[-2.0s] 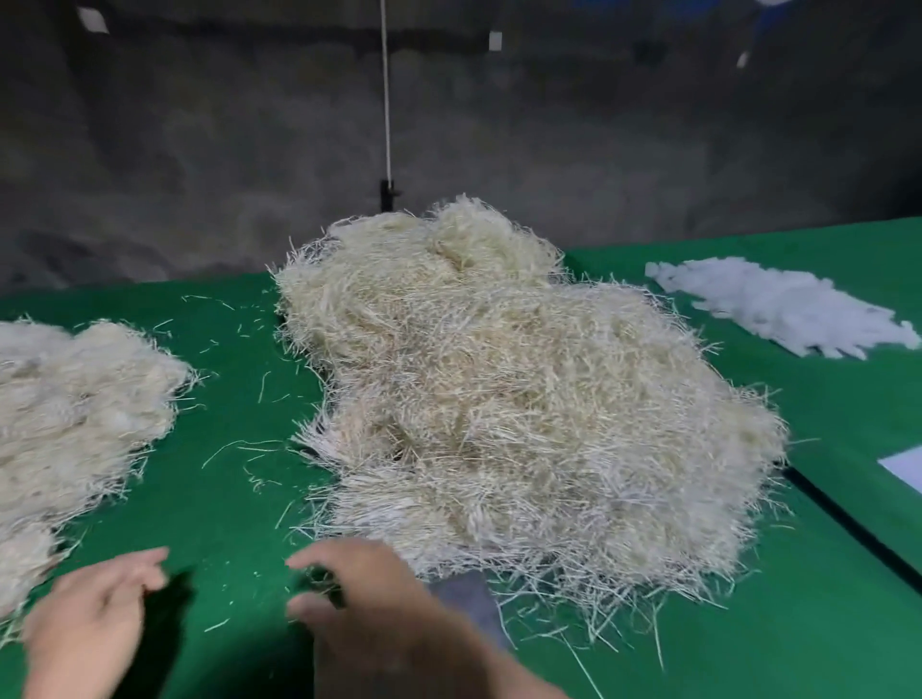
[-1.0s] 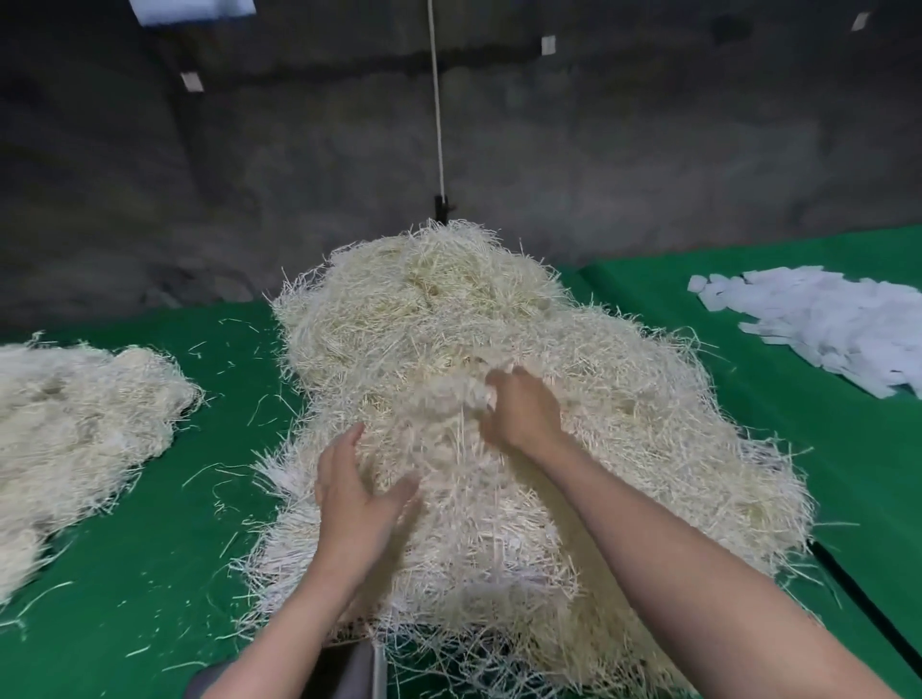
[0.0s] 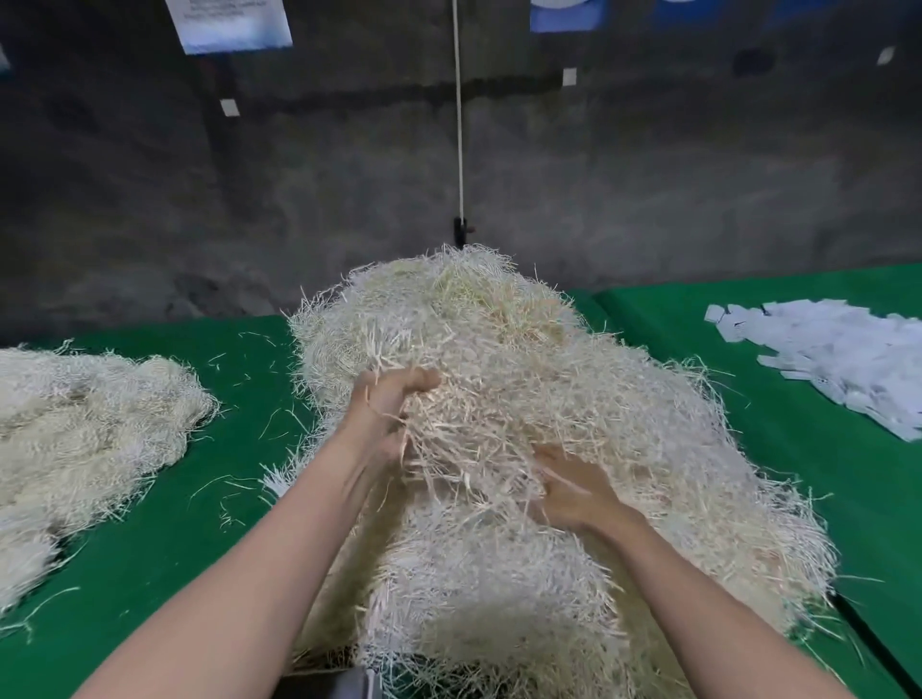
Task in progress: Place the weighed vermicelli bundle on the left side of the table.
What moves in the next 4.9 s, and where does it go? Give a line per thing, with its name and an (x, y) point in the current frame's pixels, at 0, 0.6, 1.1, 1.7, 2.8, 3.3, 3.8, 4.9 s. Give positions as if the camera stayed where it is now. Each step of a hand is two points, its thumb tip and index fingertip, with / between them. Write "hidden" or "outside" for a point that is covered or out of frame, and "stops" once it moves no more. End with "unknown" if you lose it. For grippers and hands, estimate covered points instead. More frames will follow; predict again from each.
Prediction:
bundle of pale vermicelli strands: (454, 421) (423, 439) (370, 410) (338, 370) (351, 336) (372, 362) (451, 461) (347, 320)
left hand: (446, 375)/(427, 367) (400, 409)/(400, 403) (416, 447)/(419, 452) (338, 397)/(356, 389) (364, 338)/(369, 329) (363, 356)/(366, 351) (408, 502)/(393, 506) (341, 329)/(353, 335)
right hand: (515, 504)/(519, 449) (486, 410)/(479, 367) (395, 358)/(366, 327) (510, 488)/(483, 452) (411, 499)/(413, 495) (466, 411)/(497, 330) (507, 414)/(476, 379) (435, 425)/(419, 399)

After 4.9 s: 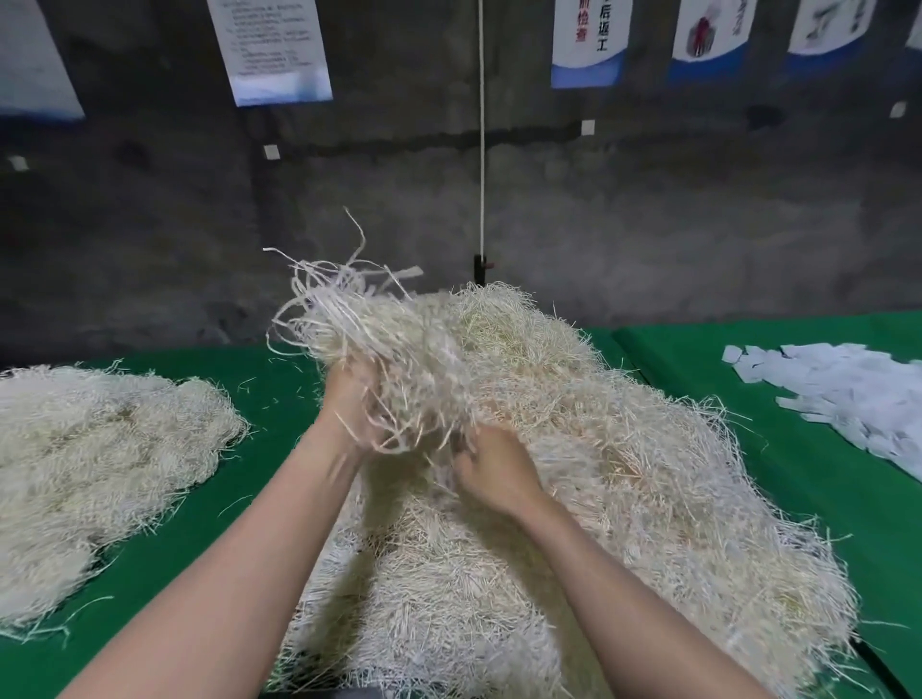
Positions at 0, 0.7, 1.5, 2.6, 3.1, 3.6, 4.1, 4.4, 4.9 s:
bundle of pale vermicelli strands: (386, 350) (389, 359) (425, 402) hidden (298, 519) (193, 598) (172, 609) (133, 556) (168, 553)
left hand: (380, 359)/(391, 365) (419, 371)/(409, 376) (418, 421)/(435, 427) unknown
right hand: (460, 450)/(445, 426) (434, 435)/(474, 304) (479, 422)/(487, 394) (419, 385)/(465, 300) (274, 495)/(292, 500) (246, 557)/(267, 542) (144, 620)/(188, 604) (417, 537)/(418, 533) (185, 466)/(258, 397)

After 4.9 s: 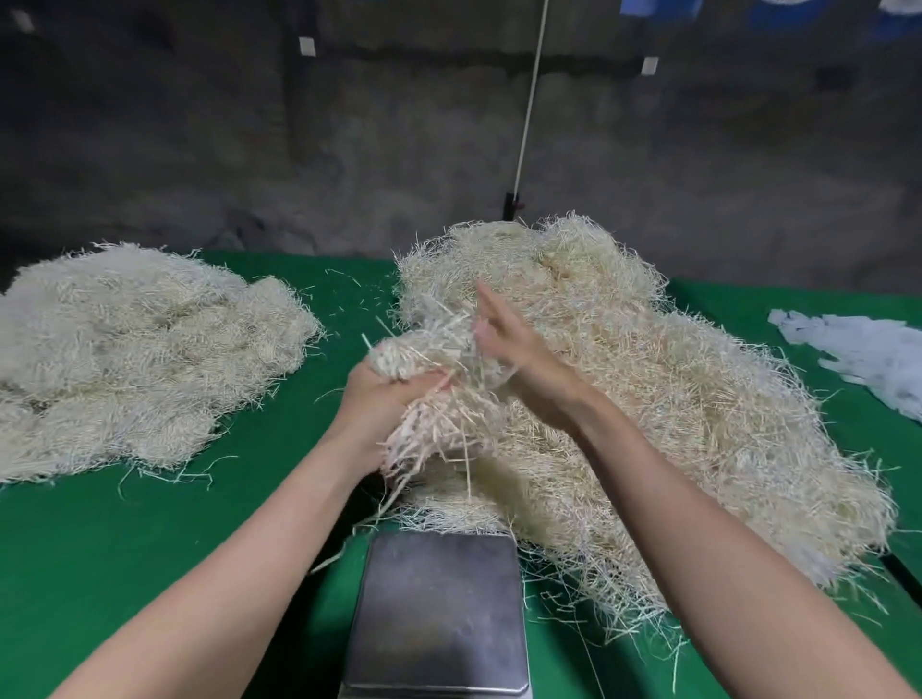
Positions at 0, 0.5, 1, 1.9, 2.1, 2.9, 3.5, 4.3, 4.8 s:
bundle of pale vermicelli strands: (439, 392) (442, 563) (439, 604) (437, 630) (437, 630) (437, 630) (441, 554) (510, 452) (519, 430)
left hand: (453, 373)/(418, 340) (415, 548)/(412, 510) (399, 570)/(394, 539) (377, 509)/(383, 490) (381, 510)/(388, 496) (389, 512)/(394, 492) (367, 500)/(382, 483) (511, 401)/(481, 400) (529, 390)/(499, 396)
right hand: (457, 325)/(469, 282) (455, 541)/(490, 485) (476, 572)/(504, 530) (525, 511)/(504, 494) (523, 515)/(502, 499) (504, 526)/(500, 489) (455, 581)/(477, 499) (525, 420)/(527, 392) (501, 404)/(510, 380)

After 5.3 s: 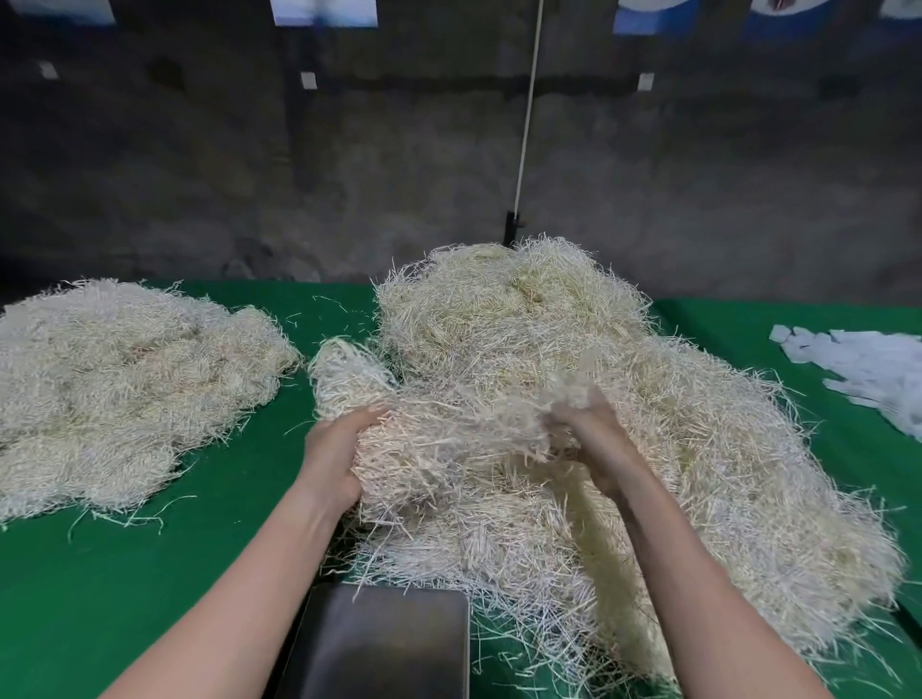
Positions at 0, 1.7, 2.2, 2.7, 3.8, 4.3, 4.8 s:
bundle of pale vermicelli strands: (386, 440) hidden hidden (449, 367) (367, 571) (409, 484) (387, 558)

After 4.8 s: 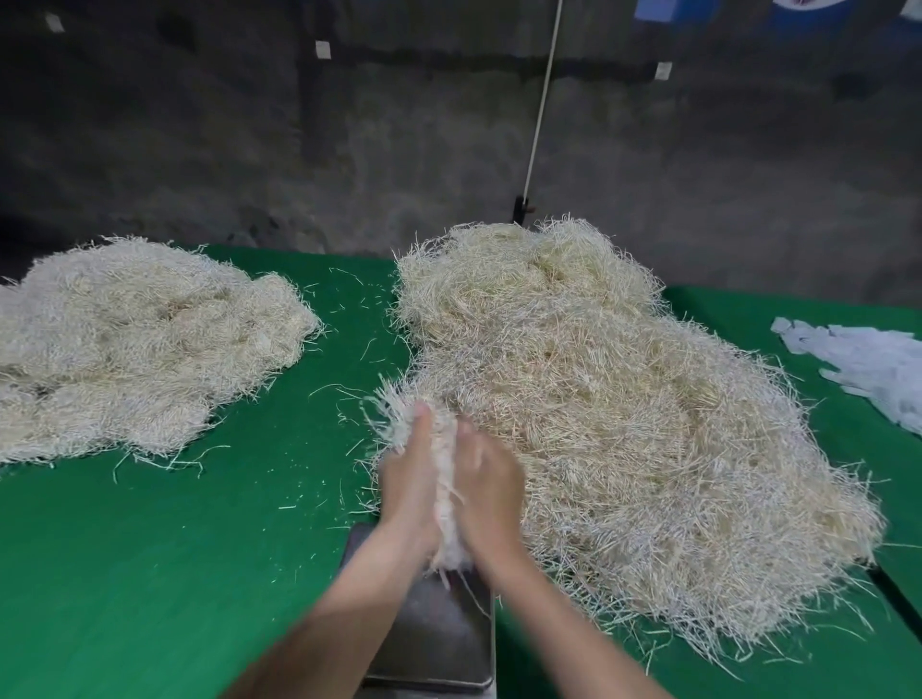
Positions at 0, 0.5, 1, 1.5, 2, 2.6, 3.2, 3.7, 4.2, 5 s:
bundle of pale vermicelli strands: (444, 483) (460, 503) (448, 518) (434, 444) (466, 483) (462, 469) (455, 485) (456, 481) (448, 455) (466, 458)
left hand: (426, 403)/(447, 446) (456, 408)/(451, 433) (490, 485)/(504, 386) (435, 407)/(440, 418) (457, 424)/(474, 450) (417, 388)/(423, 411) (439, 412)/(464, 432) (441, 384)/(446, 396) (423, 396)/(434, 418) (446, 385)/(438, 387)
right hand: (456, 419)/(443, 461) (485, 441)/(483, 455) (451, 434)/(451, 433) (455, 410)/(452, 407) (482, 400)/(469, 460) (491, 403)/(492, 415) (448, 416)/(462, 383) (469, 395)/(452, 402) (486, 437)/(464, 453) (480, 394)/(470, 403)

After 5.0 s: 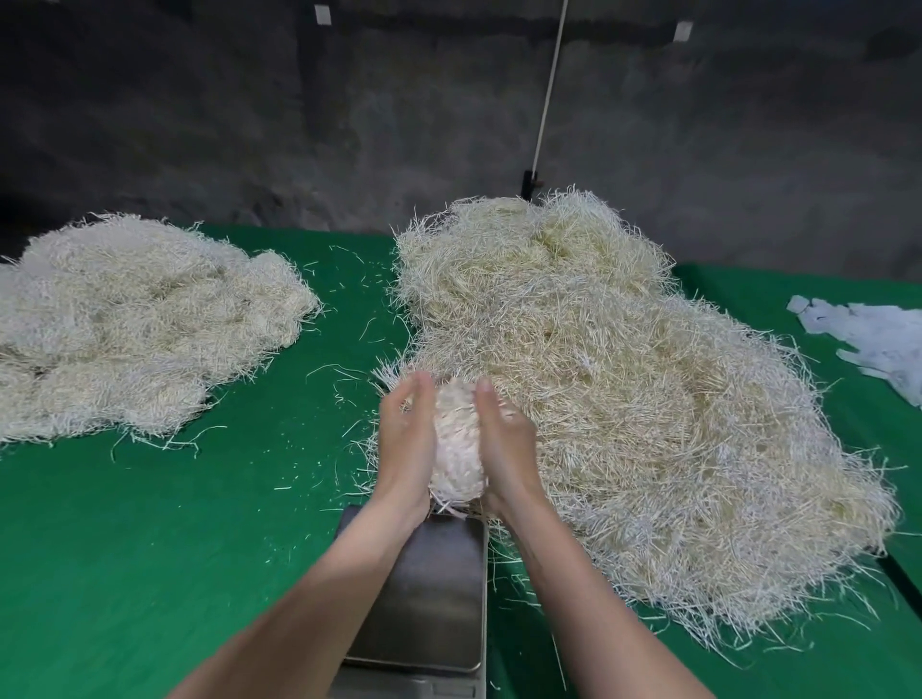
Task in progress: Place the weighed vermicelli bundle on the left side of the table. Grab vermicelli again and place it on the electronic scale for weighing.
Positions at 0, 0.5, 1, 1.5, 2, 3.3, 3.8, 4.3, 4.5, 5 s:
bundle of pale vermicelli strands: (455, 444) (460, 469) (410, 477) (437, 466) (397, 511) (140, 412) (119, 337) (122, 343) (122, 343) hidden
left hand: (433, 368)/(428, 370) (438, 401)/(448, 431) (412, 393)/(396, 431) (418, 391)/(420, 415) (349, 426)/(361, 472) (146, 411)/(165, 411) (109, 336)/(70, 341) (127, 378)/(145, 360) (163, 377)/(169, 369) (341, 489)/(355, 494)
right hand: (470, 377)/(461, 386) (483, 404)/(462, 414) (478, 425)/(474, 417) (455, 437)/(446, 428) (421, 437)/(418, 448) (156, 377)/(170, 394) (267, 552)/(318, 538) (258, 422)/(293, 437) (229, 502)/(241, 474) (445, 470)/(449, 453)

